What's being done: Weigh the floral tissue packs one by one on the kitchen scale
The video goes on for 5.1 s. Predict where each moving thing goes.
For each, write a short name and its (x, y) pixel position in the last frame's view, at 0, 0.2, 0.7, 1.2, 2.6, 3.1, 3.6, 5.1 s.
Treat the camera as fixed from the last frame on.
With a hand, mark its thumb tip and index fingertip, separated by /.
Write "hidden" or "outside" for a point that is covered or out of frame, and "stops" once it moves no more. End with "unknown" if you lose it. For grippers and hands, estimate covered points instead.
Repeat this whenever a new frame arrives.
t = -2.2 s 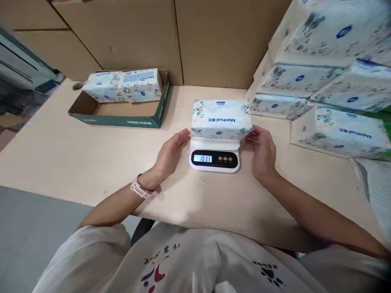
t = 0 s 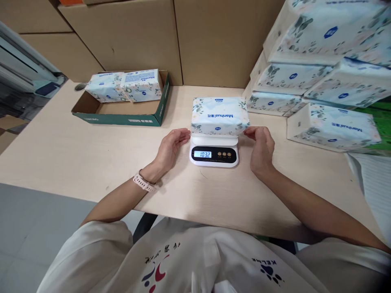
floral tissue pack: (219, 116) (219, 116) (174, 77) (109, 101) (97, 102) stops
floral tissue pack: (333, 128) (333, 128) (333, 128) (333, 128) (327, 125) (227, 105) (220, 116) (220, 116)
left hand: (182, 130)/(188, 131) (187, 121)/(190, 117) (134, 78)/(143, 71) (103, 88)/(82, 77) unknown
right hand: (259, 126)/(247, 134) (260, 125)/(247, 125) (194, 110)/(195, 88) (126, 113)/(131, 107) outside/(351, 115) (262, 120)/(259, 96) (262, 122)/(252, 106) (262, 126)/(245, 119)

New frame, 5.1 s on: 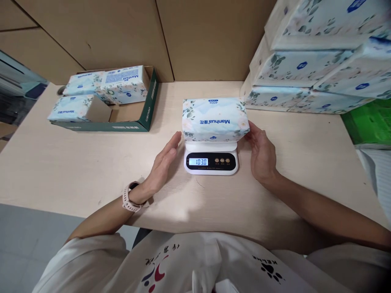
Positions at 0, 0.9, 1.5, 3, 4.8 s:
floral tissue pack: (215, 120) (215, 120) (215, 120) (94, 82) (115, 108)
floral tissue pack: (330, 20) (330, 20) (330, 20) (330, 20) (339, 4)
left hand: (176, 146)/(181, 130) (175, 145)/(182, 130) (175, 145)/(181, 133) (46, 84)/(68, 75) unknown
right hand: (263, 130)/(244, 120) (259, 131)/(243, 122) (259, 130)/(246, 136) (100, 84)/(110, 69) (390, 21)/outside

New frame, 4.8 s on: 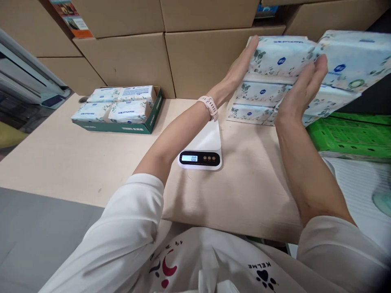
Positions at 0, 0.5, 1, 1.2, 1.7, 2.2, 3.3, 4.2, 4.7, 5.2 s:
floral tissue pack: (283, 59) (277, 54) (200, 126) (201, 126) (202, 126) (202, 126) (202, 126) (201, 127) (152, 79) (132, 84)
right hand: (311, 70)/(320, 57) (297, 70)/(308, 51) (214, 143)/(222, 121) (217, 144)/(222, 125) (246, 129)/(236, 128) (245, 130)/(235, 128) (242, 131)/(234, 128) (224, 138)/(222, 125) (168, 97)/(174, 78) (140, 84)/(145, 82)

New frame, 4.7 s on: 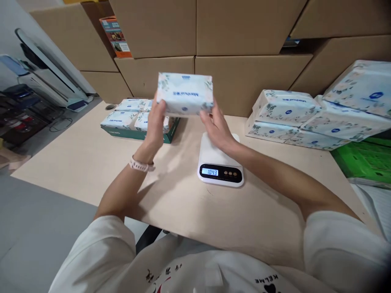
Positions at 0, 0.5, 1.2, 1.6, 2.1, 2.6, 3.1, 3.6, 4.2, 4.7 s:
floral tissue pack: (185, 94) (159, 96) (162, 90) stops
floral tissue pack: (286, 108) (286, 108) (286, 108) (286, 107) (282, 104) (260, 116) (229, 140) stops
left hand: (163, 99)/(168, 87) (146, 93)/(143, 95) (266, 89)/(257, 89) (272, 95)/(267, 99) unknown
right hand: (198, 111)/(202, 94) (168, 96)/(170, 94) (299, 134)/(301, 128) (291, 134)/(296, 127) (290, 124)/(308, 108) (289, 126)/(281, 108) (257, 147)/(248, 143) (265, 146)/(254, 144) stops

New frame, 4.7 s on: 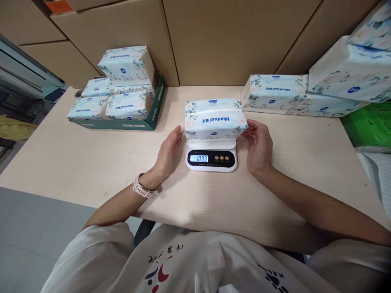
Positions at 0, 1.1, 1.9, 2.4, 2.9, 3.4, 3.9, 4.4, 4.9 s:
floral tissue pack: (215, 119) (109, 90) (112, 86) stops
floral tissue pack: (274, 94) (274, 94) (274, 94) (261, 92) (257, 89) (214, 118) stops
left hand: (176, 130)/(183, 122) (85, 90)/(89, 79) (157, 78)/(157, 64) unknown
right hand: (260, 124)/(245, 122) (131, 102)/(133, 77) (296, 112)/(296, 110) (289, 108)/(289, 100) (286, 94)/(280, 76) (241, 132)/(237, 109) (266, 123)/(250, 115) stops

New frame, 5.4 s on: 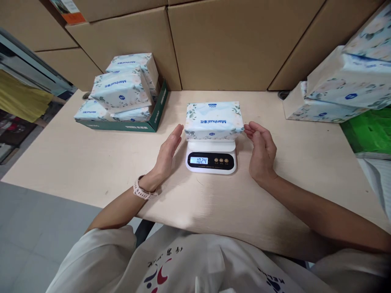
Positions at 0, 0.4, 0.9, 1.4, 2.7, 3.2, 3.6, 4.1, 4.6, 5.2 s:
floral tissue pack: (214, 120) (214, 120) (214, 120) (177, 117) (78, 83) stops
floral tissue pack: (374, 33) (374, 33) (374, 33) (374, 33) (374, 33) outside (330, 67) (218, 119) (216, 124) (216, 124)
left hand: (174, 132)/(182, 122) (175, 133)/(182, 122) (176, 131)/(180, 118) (140, 120)/(146, 102) (102, 35)/outside unknown
right hand: (257, 131)/(248, 124) (252, 133)/(246, 128) (254, 132)/(247, 120) (196, 143)/(198, 114) outside outside unknown

